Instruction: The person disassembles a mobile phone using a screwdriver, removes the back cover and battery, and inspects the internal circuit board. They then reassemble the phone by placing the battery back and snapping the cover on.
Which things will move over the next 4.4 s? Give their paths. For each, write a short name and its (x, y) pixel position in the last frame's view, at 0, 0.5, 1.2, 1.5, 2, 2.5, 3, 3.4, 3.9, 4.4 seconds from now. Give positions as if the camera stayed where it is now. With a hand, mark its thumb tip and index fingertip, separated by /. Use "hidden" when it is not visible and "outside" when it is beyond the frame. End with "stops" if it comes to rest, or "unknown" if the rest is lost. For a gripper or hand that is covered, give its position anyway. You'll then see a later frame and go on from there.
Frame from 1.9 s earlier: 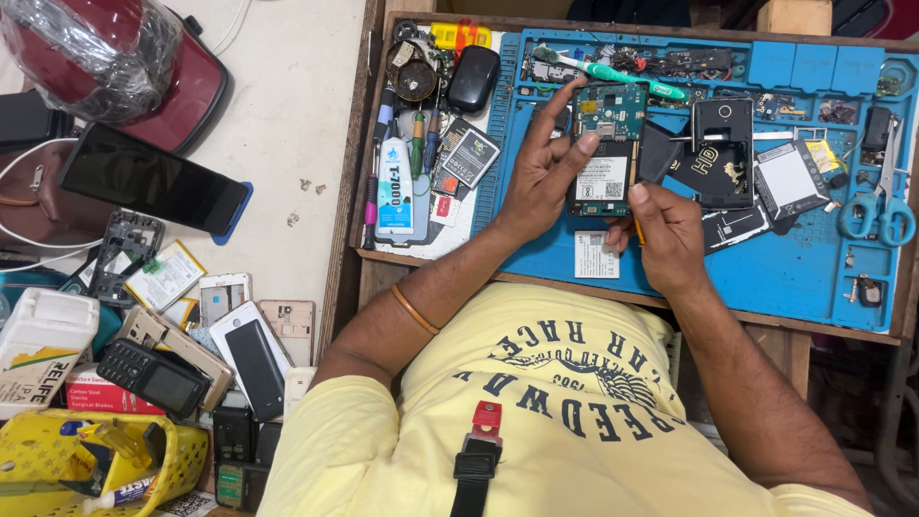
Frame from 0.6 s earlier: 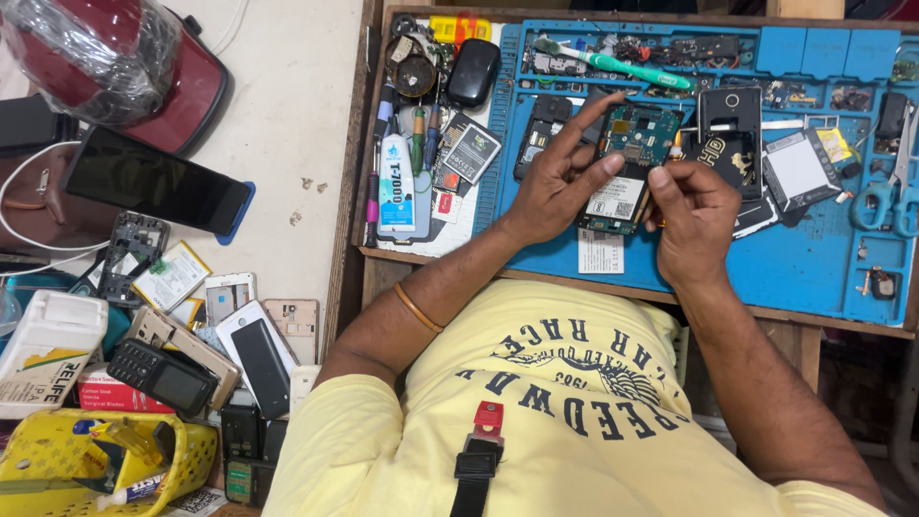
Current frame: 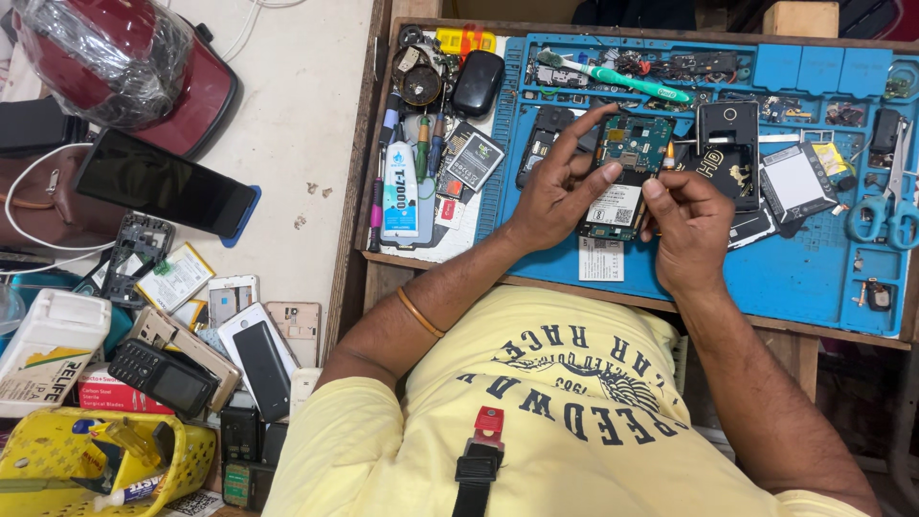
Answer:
opened smartphone with exposed circuit board: (626, 175) (617, 165) (608, 152) stops
orange precision screwdriver: (668, 162) (654, 171) (645, 236) (649, 237) (651, 237) (650, 238) (647, 237) (648, 238) hidden hidden
left hand: (615, 172)/(605, 106) (603, 159)/(592, 98) (591, 149)/(576, 87) (592, 148)/(580, 96) (602, 156)/(582, 97) (610, 167)/(581, 94) stops
right hand: (652, 184)/(647, 187) (645, 189)/(636, 195) (636, 197)/(625, 210) (638, 197)/(626, 208) (643, 195)/(627, 210) (641, 197)/(628, 211) (640, 198)/(628, 211) (639, 199)/(627, 212) (639, 199)/(627, 212) (627, 203)/(621, 215)

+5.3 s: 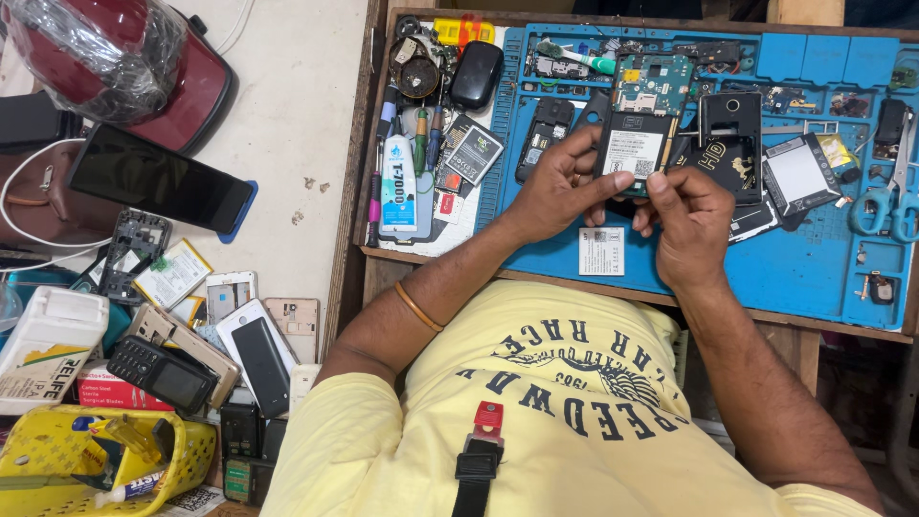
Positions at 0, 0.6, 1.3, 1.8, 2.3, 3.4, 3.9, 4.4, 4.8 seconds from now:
opened smartphone with exposed circuit board: (640, 126) (632, 131) (636, 129) (644, 131) (625, 140) (728, 164) (808, 177) (829, 201) (693, 188)
black keypad phone rear housing: (544, 135) (544, 135) (544, 135) (544, 135) (544, 135) (544, 135) (551, 153) (562, 143) (558, 132)
left hand: (624, 179)/(630, 143) (622, 182)/(629, 161) (619, 178)/(632, 182) (620, 175)/(633, 184) (598, 145)/(607, 124) (599, 151)/(596, 102) (546, 195)/(539, 116) (535, 166)/(525, 134) (492, 96)/(499, 118)
right hand: (656, 179)/(647, 196) (641, 189)/(633, 205) (649, 188)/(640, 211) (643, 194)/(632, 208) (647, 190)/(629, 214) (763, 173)/(745, 176) (859, 196)/(818, 171) (881, 216)/(852, 185) (753, 173)/(737, 182)

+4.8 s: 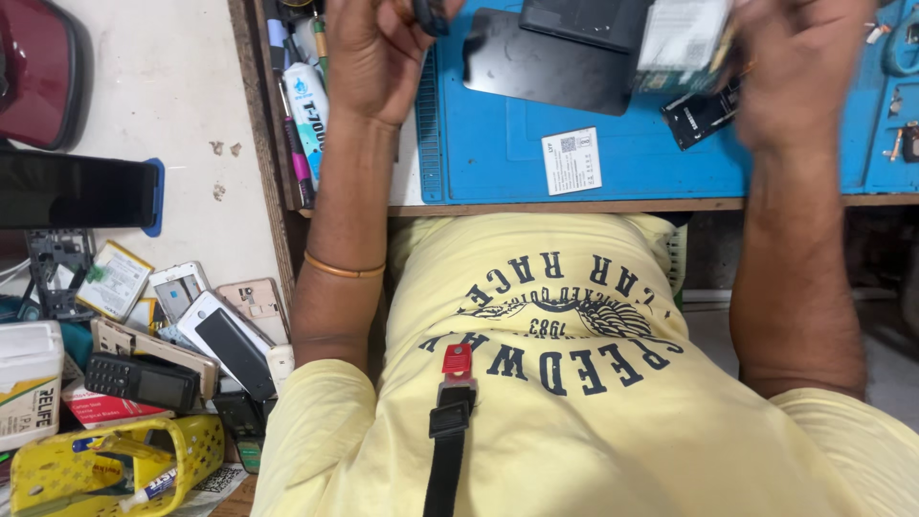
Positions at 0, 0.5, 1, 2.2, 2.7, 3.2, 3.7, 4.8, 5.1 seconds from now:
opened smartphone with exposed circuit board: (684, 43) (571, 115) (539, 144) stops
orange precision screwdriver: hidden (664, 82) (632, 51) (668, 26) (657, 28) (669, 21) outside (676, 16) (673, 18)
black keypad phone rear housing: (431, 14) (538, 26) (584, 1) (594, 66) (597, 89) (597, 90) (537, 3) (519, 6) (517, 8)
black phone front cover with keypad: hidden hidden (579, 8) (606, 66) (608, 91) (613, 86) (656, 46) (670, 57) (666, 59)
green keypad phone circuit board with screen: hidden hidden hidden hidden hidden hidden outside outside (530, 1)
left hand: outside (531, 22)/outside (582, 70)/outside (590, 128)/(580, 5) (585, 148)/(600, 30) (582, 140)/(613, 9) (529, 37)/outside (518, 25)/outside (517, 24)/outside
right hand: (767, 3)/(745, 21) (607, 86)/(624, 48) (588, 104)/(596, 56) (613, 86)/(629, 27) (615, 96)/(635, 12) (613, 95)/(643, 3) (695, 27)/outside (724, 8)/(659, 19) (720, 10)/(658, 20)

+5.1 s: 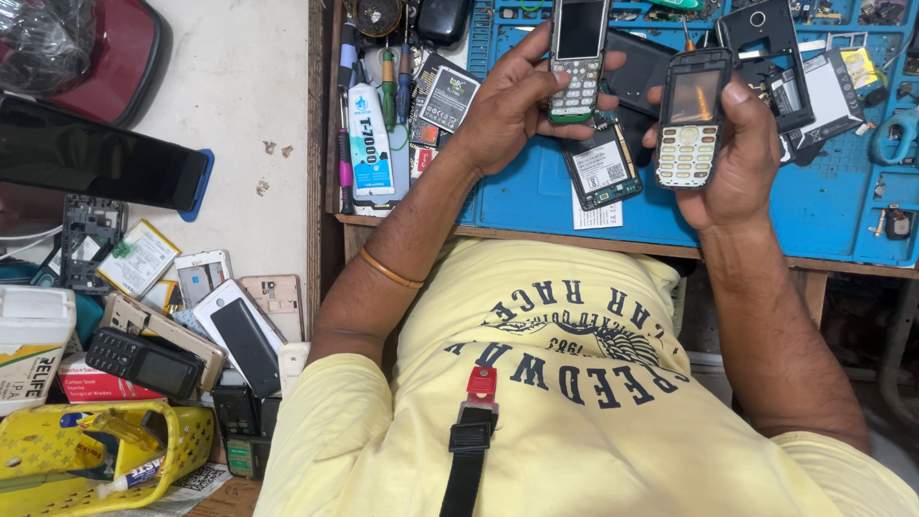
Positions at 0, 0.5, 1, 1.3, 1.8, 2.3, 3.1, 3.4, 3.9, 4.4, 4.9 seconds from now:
orange precision screwdriver: (696, 89) (722, 74) (714, 68) (678, 84) (689, 85) (668, 105) (644, 125) (648, 134) (647, 136) (686, 114) (688, 100)
black keypad phone rear housing: (576, 60) (576, 65) (614, 119) (610, 130) (619, 121) (569, 47) (590, 67) (591, 73) (599, 70) (593, 67) (619, 128)
black phone front cover with keypad: (692, 119) (660, 131) (631, 114) stops
green keypad phone circuit board with screen: (576, 60) (576, 65) (614, 119) (610, 130) (619, 121) (569, 47) (590, 67) (591, 73) (597, 69) (589, 66) (612, 126)
left hand: (562, 77)/(582, 9) (572, 77)/(583, 20) (604, 139)/(620, 99) (605, 149)/(614, 123) (607, 133)/(617, 113) (551, 39)/(566, 13) (576, 72)/(575, 46) (579, 73)/(588, 40) (594, 83)/(602, 25) (586, 101)/(594, 35) (610, 173)/(641, 97)
right hand: (737, 87)/(683, 90) (679, 100)/(693, 64) (666, 110)/(673, 78) (668, 118)/(656, 100) (685, 106)/(663, 95) (659, 129)/(672, 68) (634, 128)/(634, 93) (632, 131)/(637, 106) (631, 136)/(636, 115) (663, 121)/(663, 93) (639, 155)/(660, 101)

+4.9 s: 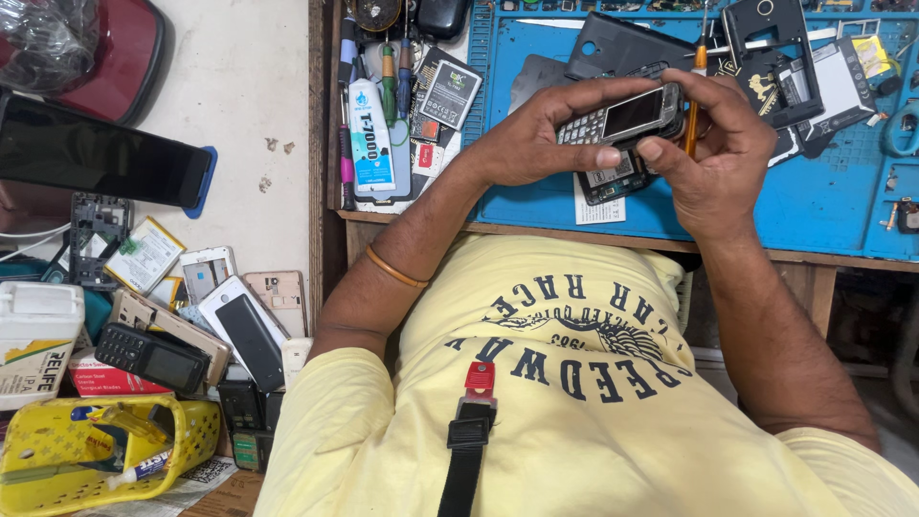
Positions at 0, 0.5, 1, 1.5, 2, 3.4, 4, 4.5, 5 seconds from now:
orange precision screwdriver: (696, 89) (695, 96) (706, 77) (714, 59) (738, 68) (730, 133) (761, 90) (731, 149) (718, 111)
black keypad phone rear housing: (625, 119) (625, 122) (630, 109) (634, 110) (618, 95) (619, 95) (634, 133) (613, 131) (613, 143)
green keypad phone circuit board with screen: (617, 118) (617, 120) (625, 105) (628, 107) (616, 94) hidden (636, 141) (612, 130) (613, 143)
left hand: (616, 165)/(647, 86) (610, 160)/(638, 91) (622, 137)/(644, 76) (630, 146)/(655, 68) (626, 133)/(626, 47) (611, 110)/(626, 74) (622, 159)/(650, 120) (616, 155)/(633, 97) (616, 175)/(640, 105)
right hand: (645, 147)/(667, 90) (633, 153)/(666, 98) (653, 131)/(684, 77) (658, 129)/(684, 64) (672, 109)/(702, 65) (708, 124)/(688, 102) (771, 73)/(703, 121) (706, 132)/(674, 118) (702, 99)/(658, 121)

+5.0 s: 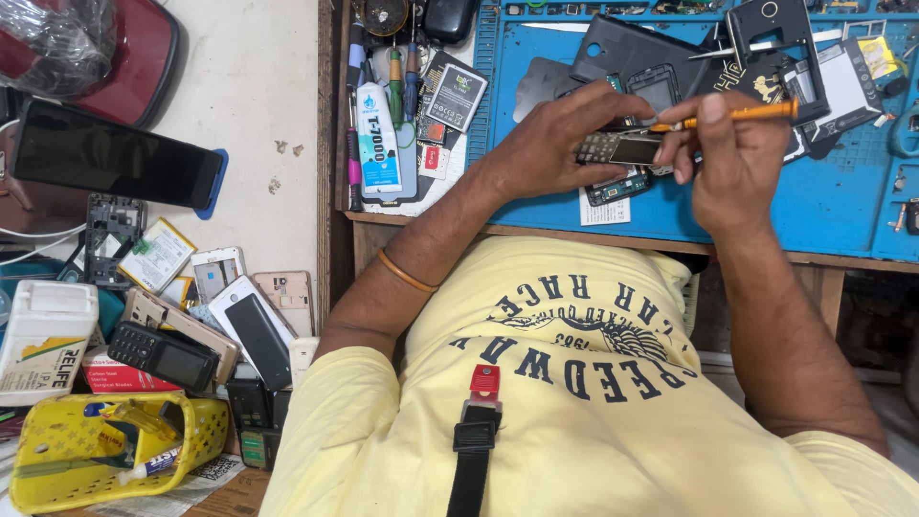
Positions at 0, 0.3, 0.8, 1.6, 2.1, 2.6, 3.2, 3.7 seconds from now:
orange precision screwdriver: (725, 116) (697, 131) (723, 112) (719, 124) (747, 127) (690, 146) (683, 149) (696, 147)
black keypad phone rear housing: (620, 148) (615, 151) (602, 125) (558, 47) stops
green keypad phone circuit board with screen: (620, 148) (613, 151) (602, 123) (651, 101) (658, 109) (636, 101) (636, 101) (649, 95)
left hand: (623, 180)/(647, 111) (625, 176)/(634, 113) (624, 143)/(610, 119) (615, 139)/(645, 121) (621, 104)/(638, 44) (611, 99)/(623, 60) (613, 101)/(622, 62) outside
right hand: (709, 104)/(665, 127) (686, 120)/(652, 131) (743, 92)/(693, 111) (674, 107)/(687, 91) (695, 104)/(712, 90) (646, 128)/(648, 114) (632, 138)/(630, 123) (636, 139)/(641, 121)

